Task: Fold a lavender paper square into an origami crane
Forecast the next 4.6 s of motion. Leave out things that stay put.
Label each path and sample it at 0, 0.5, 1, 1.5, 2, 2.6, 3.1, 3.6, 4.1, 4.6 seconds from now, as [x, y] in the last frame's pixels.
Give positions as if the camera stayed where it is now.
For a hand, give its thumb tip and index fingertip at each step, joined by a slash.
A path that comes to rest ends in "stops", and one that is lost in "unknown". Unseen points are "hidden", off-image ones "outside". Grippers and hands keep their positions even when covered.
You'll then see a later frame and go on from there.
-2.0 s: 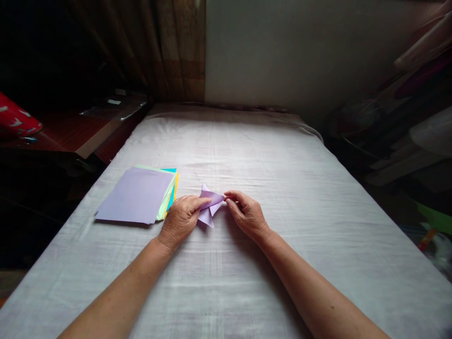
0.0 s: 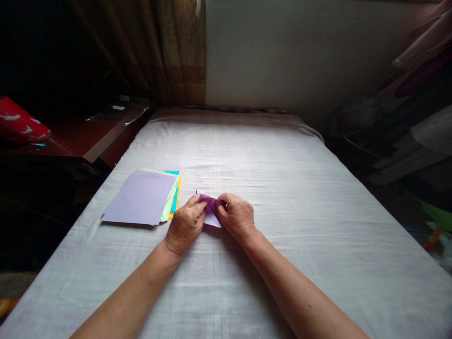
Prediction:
left hand: [203, 207]/[213, 201] [200, 205]/[203, 199] [202, 199]/[189, 177] [203, 199]/[207, 194] [201, 198]/[197, 200] [203, 196]/[196, 186] [203, 197]/[201, 197] [208, 200]/[206, 201] [209, 200]/[207, 202] [208, 191]/[208, 195]

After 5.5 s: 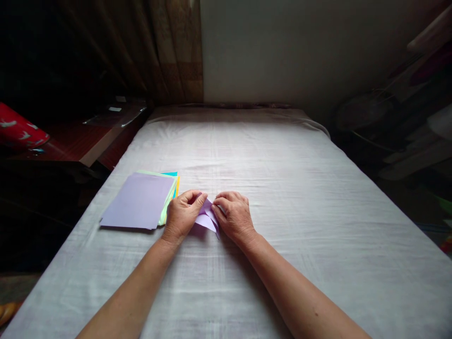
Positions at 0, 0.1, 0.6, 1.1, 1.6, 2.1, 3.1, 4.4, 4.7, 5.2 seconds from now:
left hand: [207, 194]/[205, 199] [207, 195]/[205, 199] [204, 193]/[206, 198] [207, 196]/[209, 202] [205, 194]/[207, 200] [202, 214]/[196, 191] [196, 207]/[193, 213] [196, 205]/[200, 203] [204, 204]/[204, 207] [205, 204]/[205, 203]
right hand: [213, 206]/[212, 209] [213, 206]/[212, 208] [213, 206]/[213, 209] [207, 205]/[206, 207] [210, 206]/[210, 209] [211, 207]/[212, 209] [206, 203]/[208, 200] [210, 199]/[208, 201] [210, 198]/[210, 201] [211, 198]/[208, 196]

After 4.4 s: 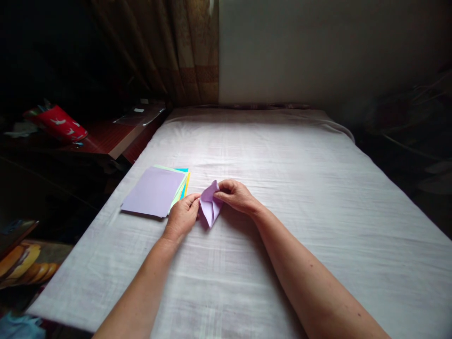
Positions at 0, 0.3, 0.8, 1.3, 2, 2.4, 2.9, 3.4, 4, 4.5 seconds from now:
right hand: [216, 195]/[215, 197] [216, 193]/[216, 196] [217, 193]/[215, 191] [212, 193]/[213, 192] [211, 185]/[213, 184] [212, 182]/[216, 188] [210, 188]/[214, 190] [213, 180]/[218, 187] [210, 186]/[213, 185] [215, 192]/[215, 190]

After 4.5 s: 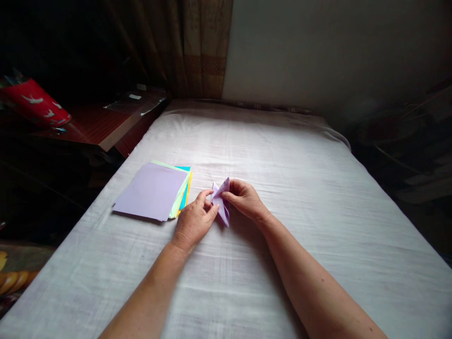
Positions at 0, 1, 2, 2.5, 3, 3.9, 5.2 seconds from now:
left hand: [216, 206]/[214, 193] [216, 218]/[219, 210] [230, 251]/[227, 221] [230, 252]/[229, 220] [230, 252]/[229, 220] [227, 250]/[229, 219] [227, 242]/[230, 214]
right hand: [222, 196]/[221, 193] [226, 196]/[223, 191] [229, 193]/[229, 179] [229, 199]/[222, 189] [227, 201]/[223, 187] [233, 215]/[228, 199] [229, 198]/[229, 198]

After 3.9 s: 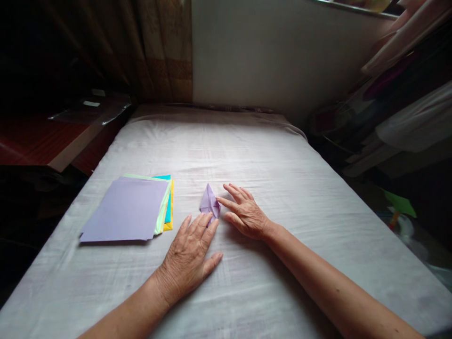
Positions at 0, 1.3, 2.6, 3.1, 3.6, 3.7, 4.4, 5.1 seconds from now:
left hand: [221, 252]/[218, 221] [220, 245]/[218, 216] [219, 243]/[215, 215] [219, 244]/[215, 216] [220, 247]/[216, 219] [220, 248]/[216, 219] [215, 259]/[216, 230] [211, 198]/[210, 191]
right hand: [221, 217]/[214, 202] [215, 200]/[214, 200] [216, 216]/[205, 202] [212, 220]/[205, 201] [210, 207]/[205, 189] [211, 206]/[206, 188] [219, 222]/[214, 202] [225, 225]/[218, 211]

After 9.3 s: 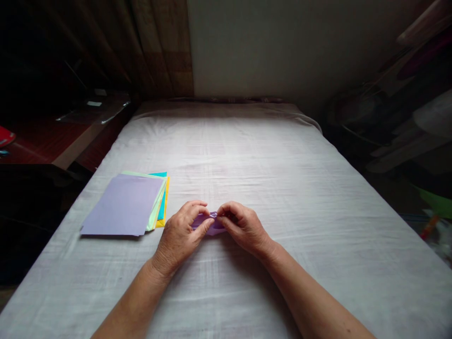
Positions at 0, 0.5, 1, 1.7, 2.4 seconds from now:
folded lavender origami paper: [213, 224] [211, 220] [209, 215] [212, 231] [209, 233]
right hand: [220, 216]/[218, 217] [218, 215]/[214, 215] [216, 217]/[213, 219] [214, 223]/[211, 225] [215, 221]/[211, 224]

